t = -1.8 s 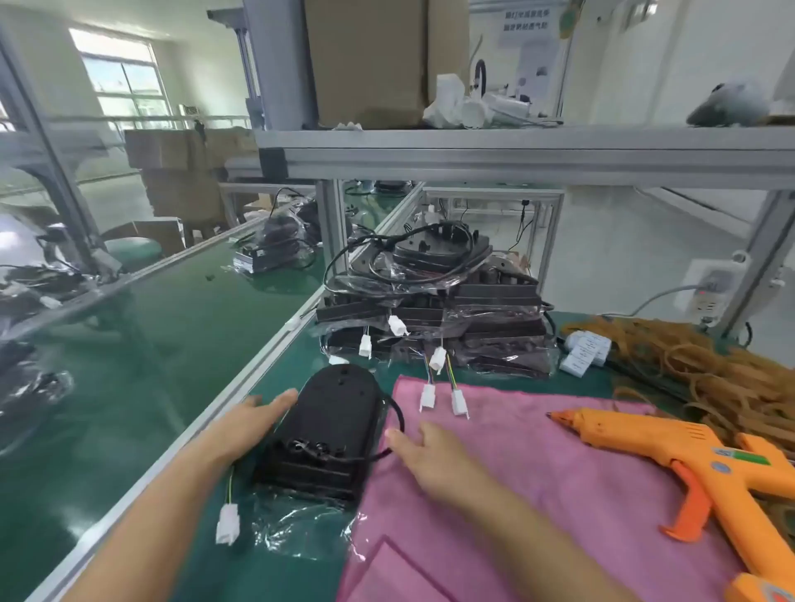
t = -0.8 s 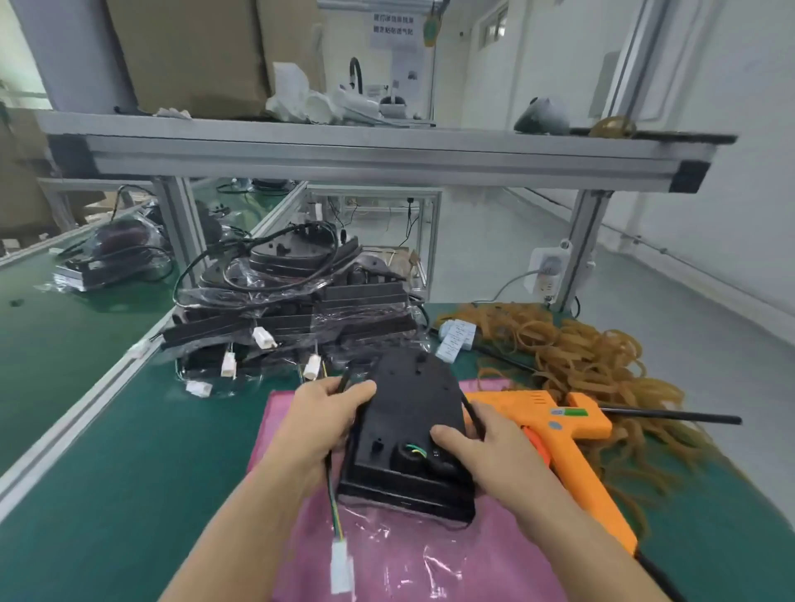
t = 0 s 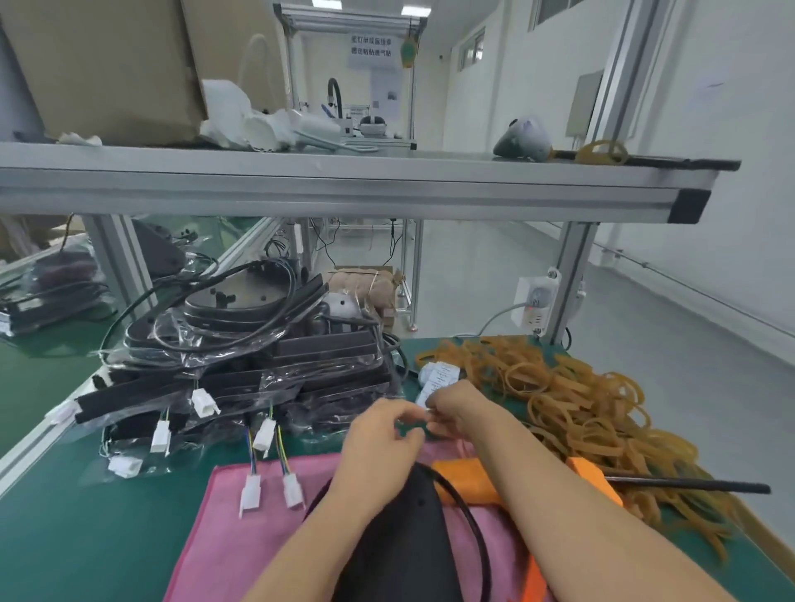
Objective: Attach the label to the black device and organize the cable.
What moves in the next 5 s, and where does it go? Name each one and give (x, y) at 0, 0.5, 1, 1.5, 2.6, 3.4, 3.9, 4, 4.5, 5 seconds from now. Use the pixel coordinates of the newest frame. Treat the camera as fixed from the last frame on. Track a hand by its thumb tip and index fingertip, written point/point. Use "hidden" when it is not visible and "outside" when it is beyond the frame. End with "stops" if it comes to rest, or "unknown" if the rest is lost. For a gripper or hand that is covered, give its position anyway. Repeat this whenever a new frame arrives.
white strip of labels: (436, 380) (453, 384) (449, 379) (447, 402) (439, 400) stops
small white label: hidden hidden (468, 382) (482, 399) (378, 523) (380, 534) stops
left hand: (417, 430)/(434, 417) (444, 393)/(448, 348) (466, 390)/(464, 402) (431, 429)/(451, 414) (360, 546)/(378, 490) outside outside outside/(401, 596) (287, 510)/(285, 480) outside/(300, 598)
right hand: (435, 405)/(431, 403) (462, 397)/(461, 400) (467, 385)/(466, 379) (488, 393)/(486, 405) (370, 510)/(411, 468) (450, 560)/(471, 601) (418, 561)/(441, 557) (418, 563)/(437, 534) (425, 544)/(415, 518) (429, 542)/(417, 492)

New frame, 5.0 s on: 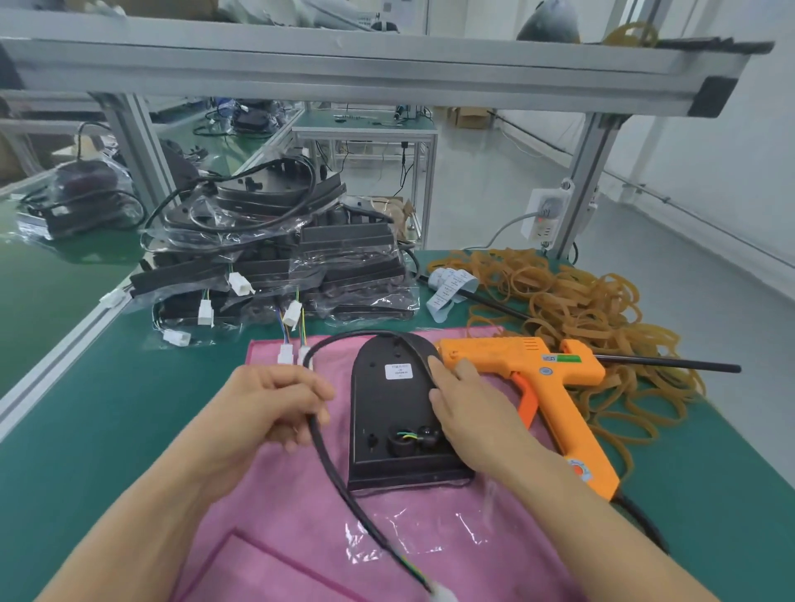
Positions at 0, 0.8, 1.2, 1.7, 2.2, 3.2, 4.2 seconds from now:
left hand: (317, 418)/(337, 406) (420, 475)/(419, 462) (383, 480)/(386, 454) (380, 466)/(384, 470) (391, 454)/(422, 447) (384, 377)/(381, 366) (407, 359)/(410, 352)
right hand: (437, 391)/(428, 359) (420, 493)/(410, 464) (474, 545)/(449, 534) (451, 422)/(437, 422) (444, 422)/(442, 412) (426, 392)/(414, 362) (425, 362)/(436, 338)

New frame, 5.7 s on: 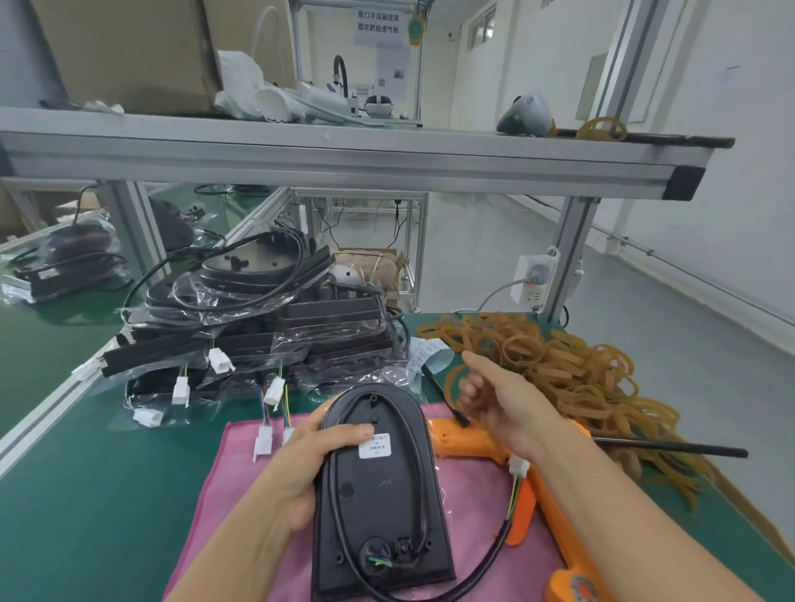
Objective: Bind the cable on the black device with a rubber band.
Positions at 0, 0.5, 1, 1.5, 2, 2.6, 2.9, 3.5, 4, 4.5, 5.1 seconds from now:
black device with cable: (379, 490) (382, 489) (384, 475) (379, 476) (379, 466) (379, 456) (369, 443) (378, 447) (378, 446) (378, 446) (362, 430)
small white label: (375, 446) (375, 451) (383, 443) (379, 435) (379, 438) (380, 419) (356, 407) (370, 407) (368, 409) (368, 408) (349, 396)
tan rubber band: (452, 385) (466, 375) (420, 388) (388, 393) (356, 399) (362, 429) (360, 407) (370, 410) (368, 412) (368, 410) (351, 400)
tan rubber band: hidden hidden hidden hidden hidden hidden hidden hidden hidden (533, 392) (451, 428)
left hand: (375, 445)/(378, 413) (375, 447)/(378, 396) (387, 442)/(385, 374) (416, 380)/(414, 375) (301, 378)/(307, 369) (378, 456)/(370, 417) (360, 439)/(356, 418) (372, 434)/(360, 428) (372, 433)/(358, 429) (373, 432)/(357, 426) (353, 426)/(336, 416)
right hand: (458, 355)/(478, 378) (459, 369)/(457, 357) (385, 414)/(380, 388) (385, 416)/(383, 392) (391, 411)/(391, 367) (383, 395)/(396, 359) (404, 420)/(408, 387) (465, 391)/(454, 374) (553, 406)/(549, 404) (532, 383)/(532, 393) (441, 446)/(415, 408)

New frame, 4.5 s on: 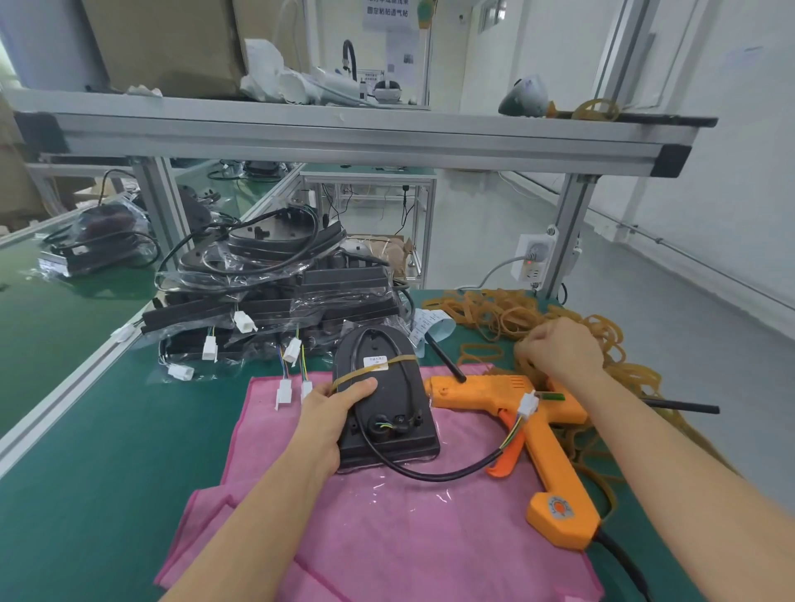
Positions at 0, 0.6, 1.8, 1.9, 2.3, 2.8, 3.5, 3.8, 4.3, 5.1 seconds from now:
black device with cable: (384, 397) (370, 382) (370, 373) (372, 371) (373, 373) (376, 379) (409, 371) (404, 375) (395, 373) (413, 339)
small white label: (375, 362) (359, 352) (350, 339) (351, 337) (362, 342) (374, 350) (408, 340) (402, 345) (390, 344) (429, 313)
tan rubber band: (375, 366) (360, 357) (351, 344) (352, 342) (362, 348) (373, 355) (407, 343) (402, 349) (390, 347) (425, 317)
tan rubber band: (524, 354) (448, 376) (463, 403) (466, 397) (435, 366) (429, 406) (450, 393) hidden hidden (436, 376)
left hand: (380, 384)/(365, 381) (362, 377)/(347, 371) (362, 360)/(345, 363) (365, 358)/(347, 360) (366, 369)/(353, 362) (373, 377)/(364, 365) (423, 418)/(402, 358) (424, 433)/(393, 361) (416, 417)/(387, 361) (449, 421)/(435, 424)
right hand: (524, 345)/(524, 354) (439, 391)/(417, 360) (442, 396)/(439, 408) (447, 394)/(446, 414) (412, 371)/(418, 382) (402, 394)/(386, 408) (427, 381)/(406, 390) (427, 385)/(402, 397) (413, 383)/(397, 398) (413, 372)/(422, 383)

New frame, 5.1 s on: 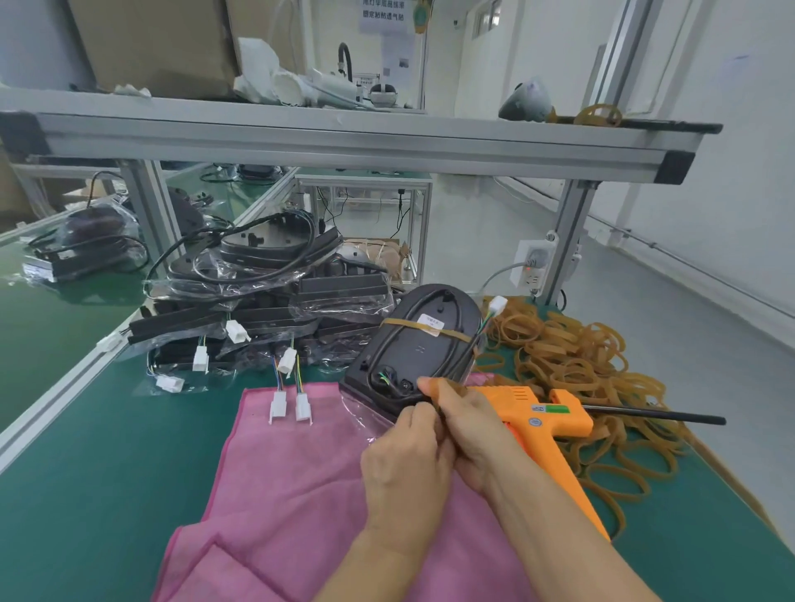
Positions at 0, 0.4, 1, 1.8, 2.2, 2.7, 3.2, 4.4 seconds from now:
black device with cable: (414, 351) (432, 349) (416, 377) (409, 378) (408, 387) (393, 408) (403, 405) (383, 418)
small white label: (430, 324) (455, 331) (424, 342) (405, 341) (398, 349) (383, 367) (391, 364) (374, 379)
tan rubber band: (426, 328) (450, 333) (421, 347) (400, 344) (392, 354) (379, 372) (386, 370) (374, 376)
tan rubber band: (437, 390) (426, 406) (398, 421) (401, 389) (398, 395) (384, 409) (397, 409) (395, 417)
left hand: (452, 438)/(437, 441) (411, 449)/(412, 426) (342, 421)/(369, 402) (334, 420)/(358, 392) (331, 413)/(345, 409) (343, 444)/(338, 422) (338, 401)/(345, 405) (370, 430)/(368, 416)
right hand: (413, 385)/(424, 398) (416, 379)/(416, 390) (426, 404)/(416, 412) (428, 387)/(424, 396) (428, 402)/(417, 404) (421, 412)/(412, 418) (431, 415)/(418, 409) (456, 394)/(456, 392)

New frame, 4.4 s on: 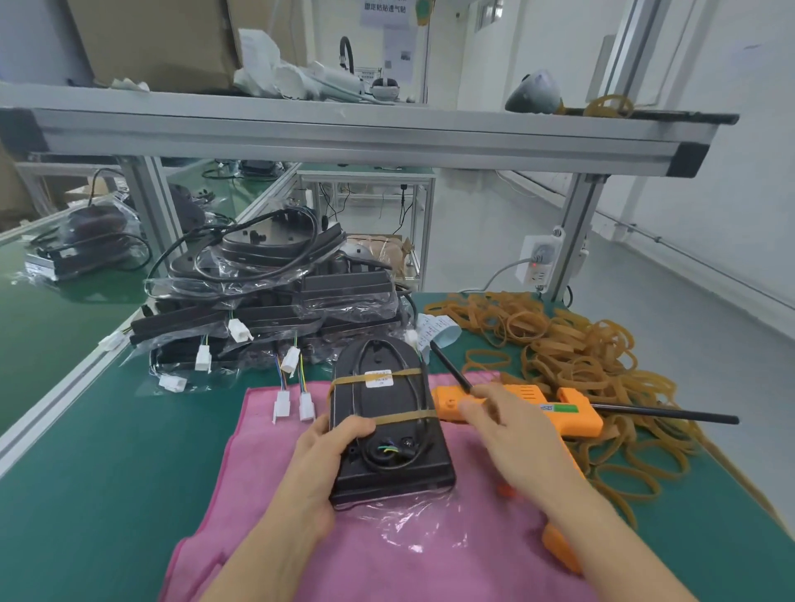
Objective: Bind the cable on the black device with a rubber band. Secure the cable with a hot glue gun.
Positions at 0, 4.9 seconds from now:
black device with cable: (388, 418) (358, 410)
small white label: (379, 379) (361, 374)
tan rubber band: (379, 375) (358, 370)
tan rubber band: (400, 417) (357, 411)
orange hot glue gun: (534, 412) (509, 346)
left hand: (375, 430)/(372, 416) (345, 407)/(354, 394)
right hand: (463, 394)/(462, 391) (491, 380)/(487, 391)

